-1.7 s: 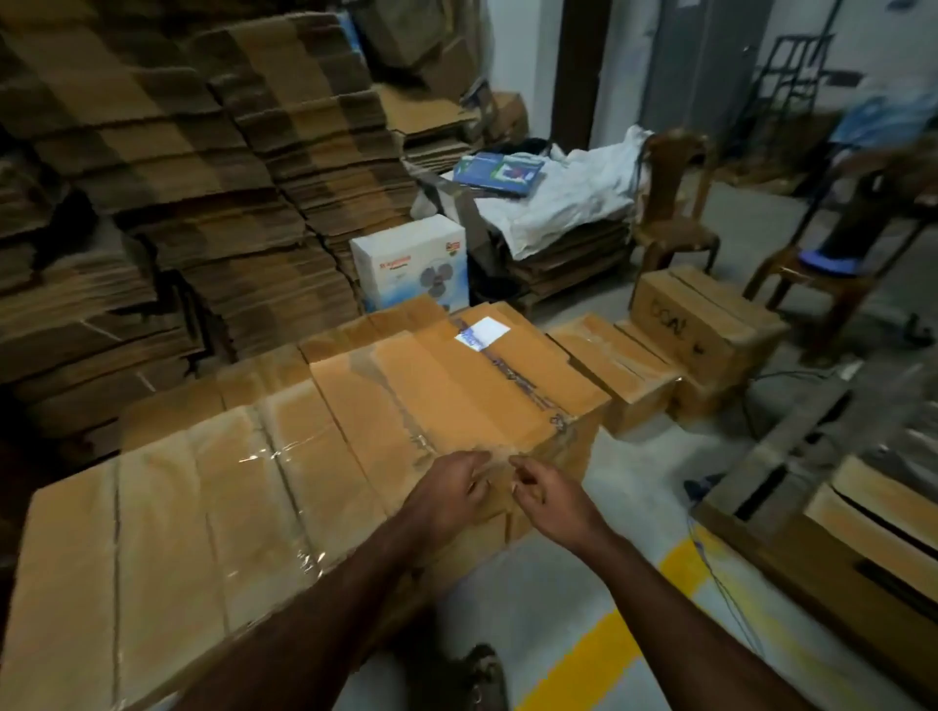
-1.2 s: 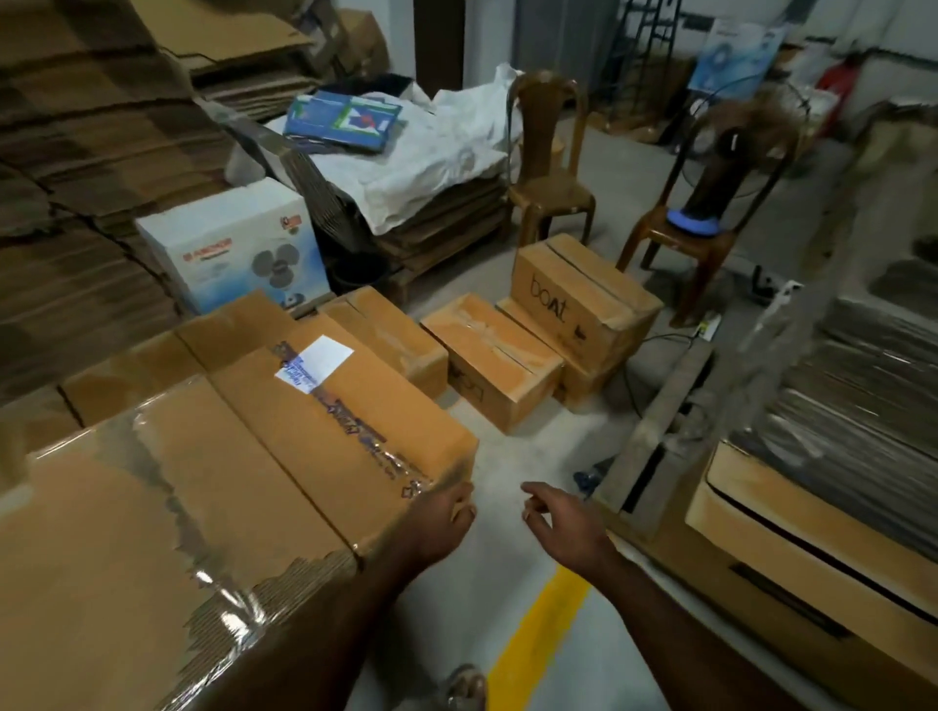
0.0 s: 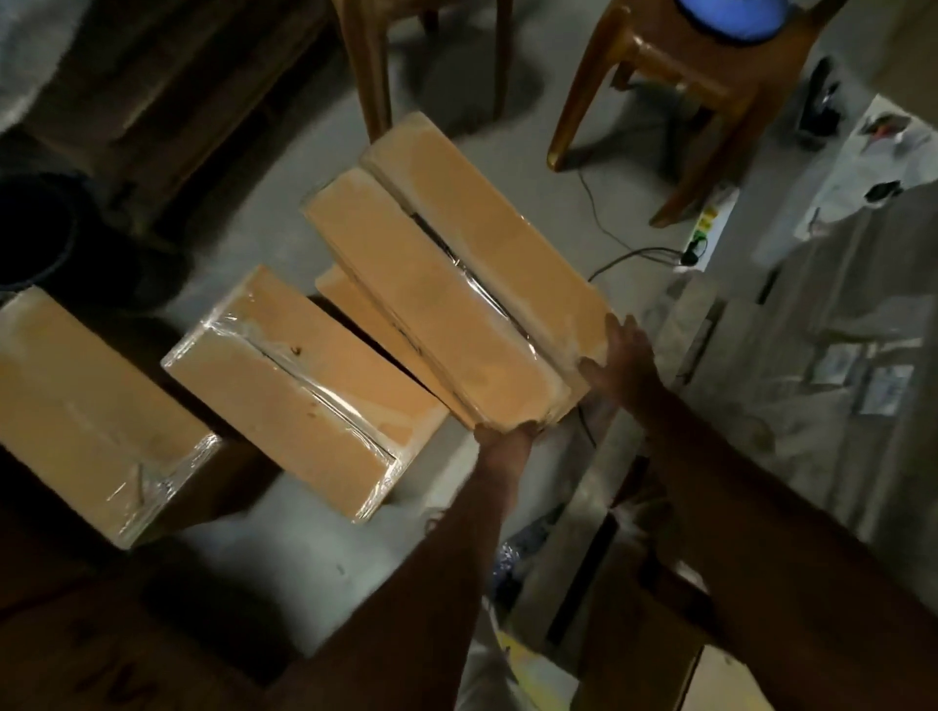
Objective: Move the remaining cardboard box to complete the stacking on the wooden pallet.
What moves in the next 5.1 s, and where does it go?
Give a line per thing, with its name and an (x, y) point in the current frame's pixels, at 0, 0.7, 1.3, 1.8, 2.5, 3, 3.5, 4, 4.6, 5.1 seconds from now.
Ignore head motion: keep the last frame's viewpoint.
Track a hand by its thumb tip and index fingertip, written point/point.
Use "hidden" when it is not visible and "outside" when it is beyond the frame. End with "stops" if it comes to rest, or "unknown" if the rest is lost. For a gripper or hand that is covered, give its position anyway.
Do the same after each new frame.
brown taped carton with crumpled edge: (462, 279) (457, 349) outside hidden outside outside outside outside outside outside
left hand: (537, 424)/(496, 427) (425, 425)/(375, 425) unknown
right hand: (574, 359)/(613, 324) (560, 344)/(584, 327) unknown

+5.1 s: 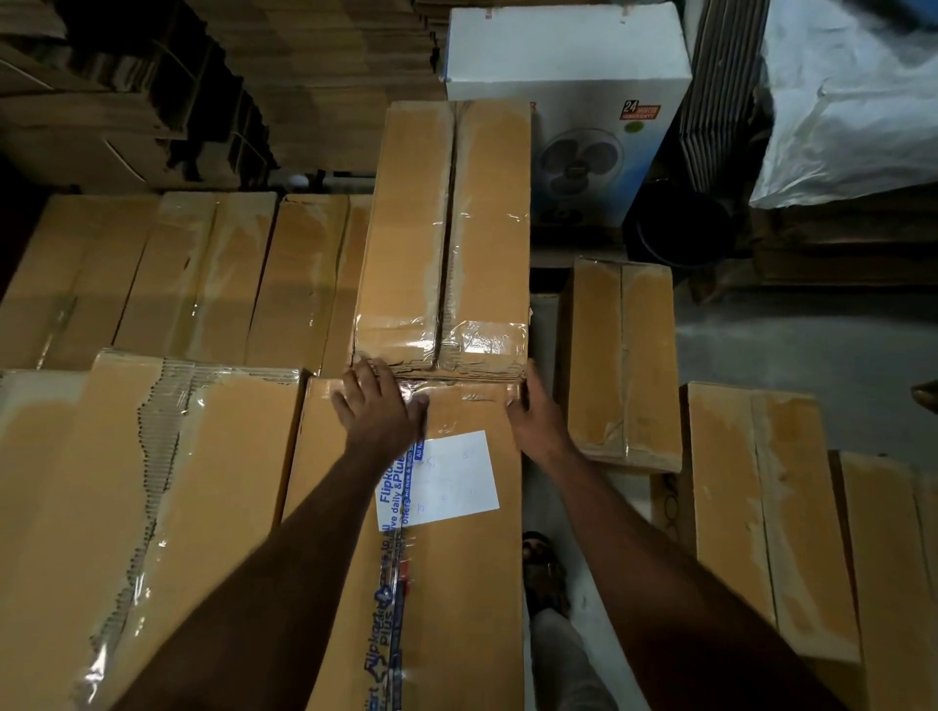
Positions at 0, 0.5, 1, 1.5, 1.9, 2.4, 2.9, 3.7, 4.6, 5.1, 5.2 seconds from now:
brown taped carton with crumpled edge: (447, 242) (474, 246) stops
brown taped carton with torn flap: (623, 364) (623, 364) (623, 364) (624, 359) (616, 355) (646, 389) (723, 462) (243, 254) (96, 116) (236, 210) (257, 227)
left hand: (422, 392)/(376, 360) (465, 472)/(431, 423) (618, 510)/(606, 480) (596, 448)/(581, 449) (586, 446)/(575, 441) (614, 390)/(597, 394) (703, 396)/(664, 398) unknown
right hand: (504, 394)/(522, 357) (560, 478)/(581, 441) (686, 530)/(687, 507) (670, 449)/(681, 436) (656, 451)/(676, 443) (717, 410)/(731, 418) outside unknown

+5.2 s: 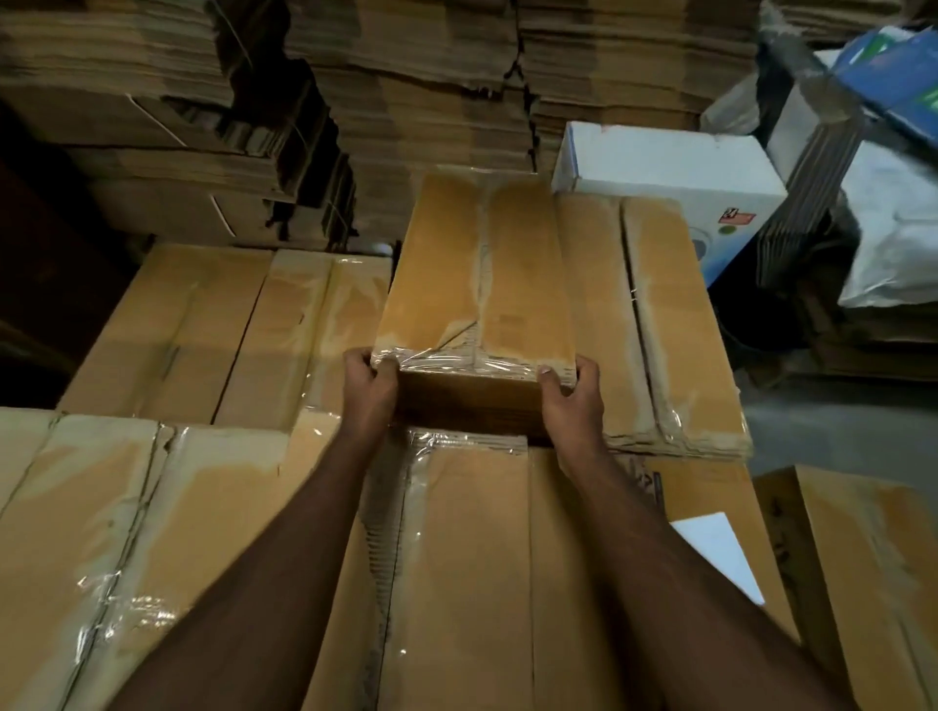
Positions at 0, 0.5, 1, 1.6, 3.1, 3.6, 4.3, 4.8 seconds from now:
brown taped carton with scuffed top: (865, 579) (865, 579) (865, 579) (865, 579) (865, 579) (888, 602) (877, 601) (888, 610)
left hand: (392, 356)/(379, 352) (391, 409)/(379, 408) (422, 404)/(408, 379) (443, 415)/(422, 387) outside outside outside (854, 694)/(826, 678)
right hand: (546, 367)/(570, 356) (534, 424)/(562, 407) (513, 439)/(541, 420) (525, 439)/(540, 418) outside outside outside outside

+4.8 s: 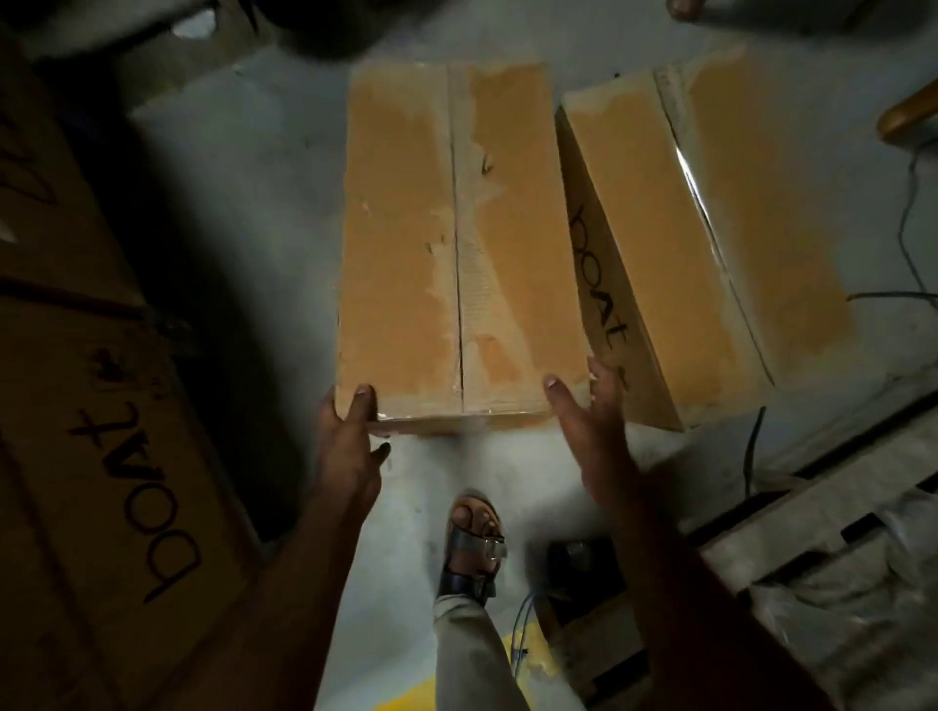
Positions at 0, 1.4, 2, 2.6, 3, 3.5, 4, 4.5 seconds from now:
brown taped carton with scuffed top: (459, 246) hidden hidden hidden outside outside outside outside

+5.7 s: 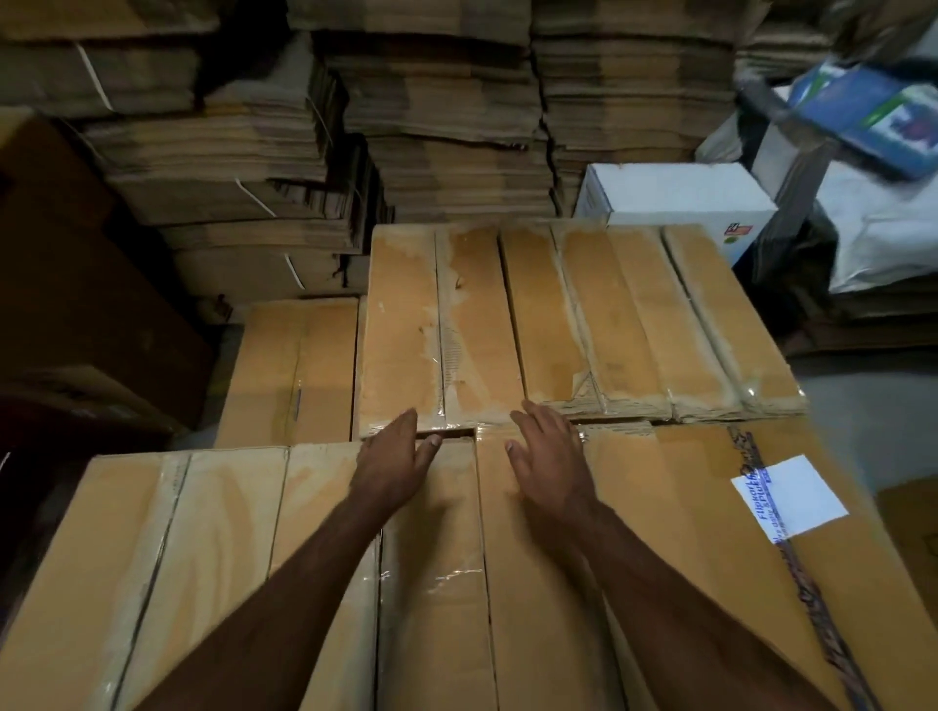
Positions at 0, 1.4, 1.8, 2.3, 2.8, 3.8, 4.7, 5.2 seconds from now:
brown taped carton with barcode sticker: (912, 535) (912, 535) (912, 535) (912, 535) (936, 561) outside outside (511, 429)
left hand: (438, 433)/(416, 418) outside outside outside outside outside unknown
right hand: (511, 440)/(514, 410) outside outside outside outside outside unknown

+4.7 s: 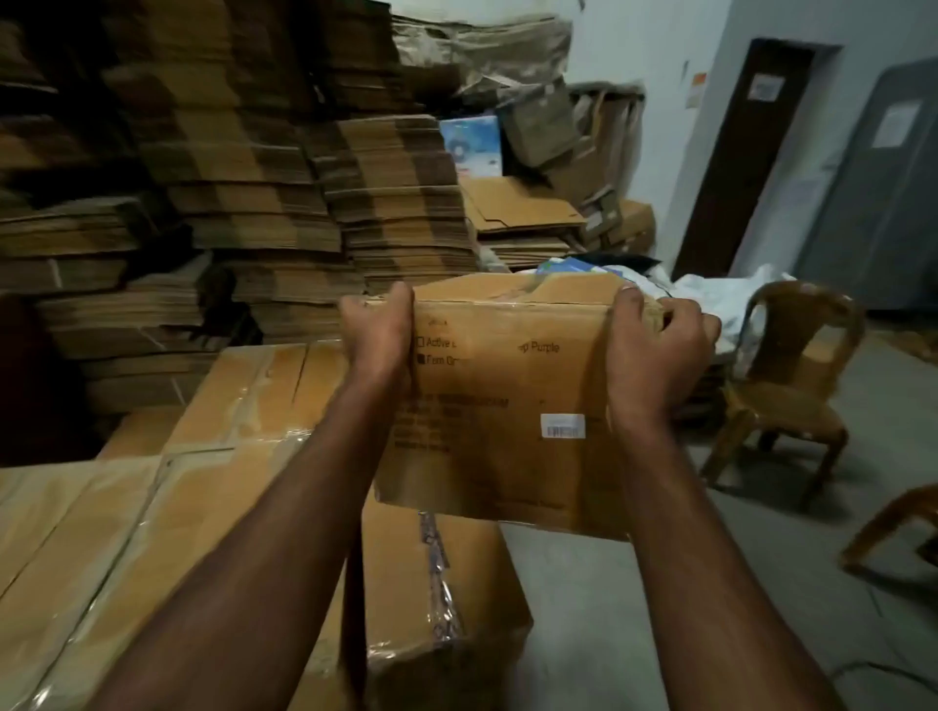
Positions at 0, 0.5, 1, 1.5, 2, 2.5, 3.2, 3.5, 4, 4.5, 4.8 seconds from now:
brown taped carton with barcode sticker: (506, 403) (143, 416) outside (54, 392) (109, 381) (141, 415) (171, 417) (172, 418) (167, 418) stops
left hand: (408, 285)/(370, 292) outside outside outside outside (10, 415)/(5, 408) (42, 451)/(37, 461) (45, 456)/(30, 462) (36, 460)/(24, 465) (17, 458)/(11, 465) (16, 455)/(19, 462)
right hand: (636, 283)/(651, 298) (71, 304)/(119, 314) outside (23, 315)/(41, 319) (72, 333)/(85, 335) (119, 401)/(133, 398) (142, 444)/(161, 441) stops

